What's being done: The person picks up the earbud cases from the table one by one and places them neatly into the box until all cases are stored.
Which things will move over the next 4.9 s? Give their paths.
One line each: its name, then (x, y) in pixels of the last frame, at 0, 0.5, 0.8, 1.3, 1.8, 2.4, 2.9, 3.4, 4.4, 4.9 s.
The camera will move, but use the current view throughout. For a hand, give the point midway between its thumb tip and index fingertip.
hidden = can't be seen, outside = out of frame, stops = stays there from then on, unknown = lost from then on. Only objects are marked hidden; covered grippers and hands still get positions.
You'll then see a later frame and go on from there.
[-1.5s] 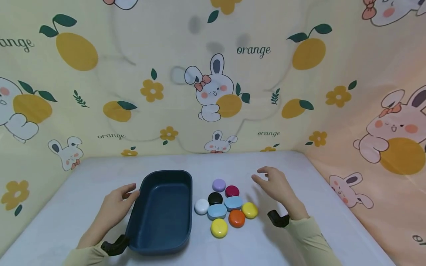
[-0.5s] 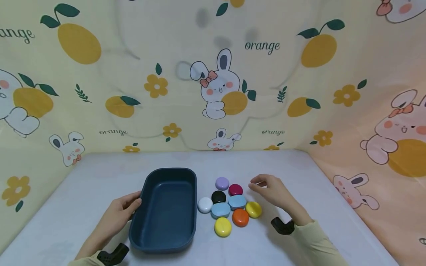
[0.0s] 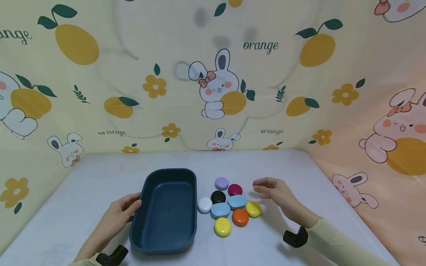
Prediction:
round yellow earbud case: (253, 209) (253, 209) (253, 209) (254, 209) (254, 208) (253, 199) (241, 190) (204, 198) (164, 217) (160, 228)
right hand: (257, 185) (258, 191) (257, 196) (254, 205) (255, 208) (255, 199) (243, 190) (206, 199) (167, 218) (162, 229)

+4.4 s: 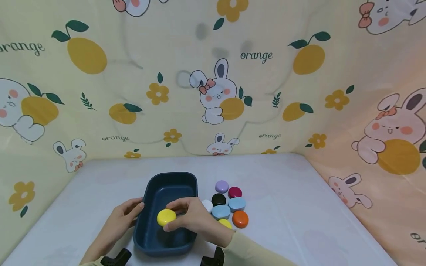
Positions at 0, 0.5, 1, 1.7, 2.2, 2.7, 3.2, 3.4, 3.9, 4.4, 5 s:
round yellow earbud case: (166, 217) (162, 229) (159, 232) (152, 238) stops
right hand: (169, 218) (165, 228) (162, 231) (173, 212) (213, 187) (243, 192) (250, 207) (250, 209) (246, 215) (244, 218) (243, 218)

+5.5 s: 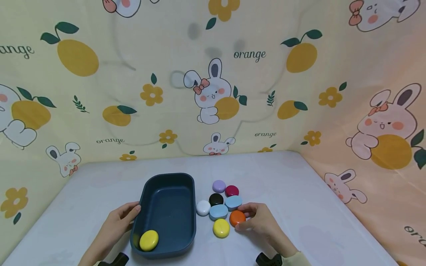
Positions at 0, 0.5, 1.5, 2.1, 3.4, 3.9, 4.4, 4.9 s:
round orange earbud case: (238, 219) (238, 216) (243, 208) (246, 204) (194, 206) (168, 229) (165, 235) (170, 243)
right hand: (240, 218) (240, 215) (246, 207) (250, 202) (196, 205) (171, 229) (169, 234) (173, 227)

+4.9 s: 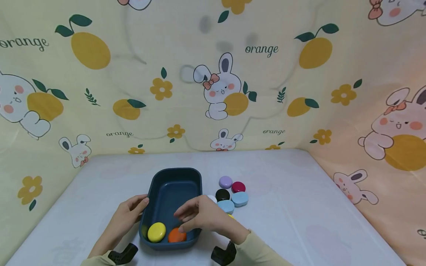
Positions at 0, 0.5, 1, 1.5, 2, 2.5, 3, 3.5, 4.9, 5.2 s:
round yellow earbud case: (231, 217) (231, 217) (231, 217) (231, 217) (228, 226) (227, 228) (226, 229) (226, 227) (227, 218) (224, 211)
right hand: (181, 221) (206, 195) (232, 199) (230, 213) (228, 218) (226, 222) (225, 227) (225, 226) (226, 215) (224, 208)

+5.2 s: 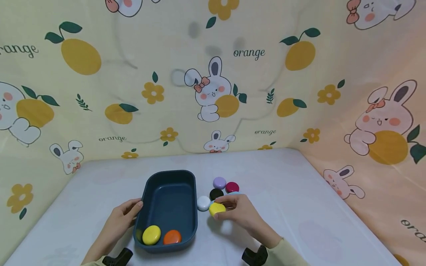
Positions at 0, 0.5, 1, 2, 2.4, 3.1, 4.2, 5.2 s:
round yellow earbud case: (218, 211) (192, 205) (182, 216) (165, 216) stops
right hand: (217, 208) (192, 204) (182, 214) (171, 212) (193, 189) (232, 172) (236, 171) (234, 180)

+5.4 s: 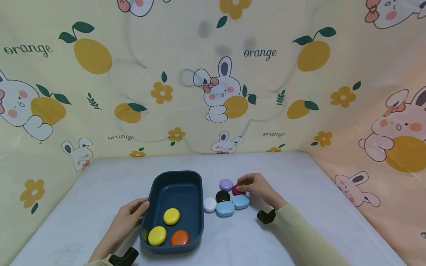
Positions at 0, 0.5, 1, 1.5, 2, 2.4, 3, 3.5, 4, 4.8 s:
round magenta earbud case: (238, 190) (238, 189) (238, 187) (238, 187) (238, 188) (238, 189) (240, 186) (227, 181) (187, 211) (187, 221)
right hand: (241, 184) (239, 186) (238, 186) (238, 187) (239, 187) (238, 188) (241, 184) (228, 179) (188, 210) (187, 210)

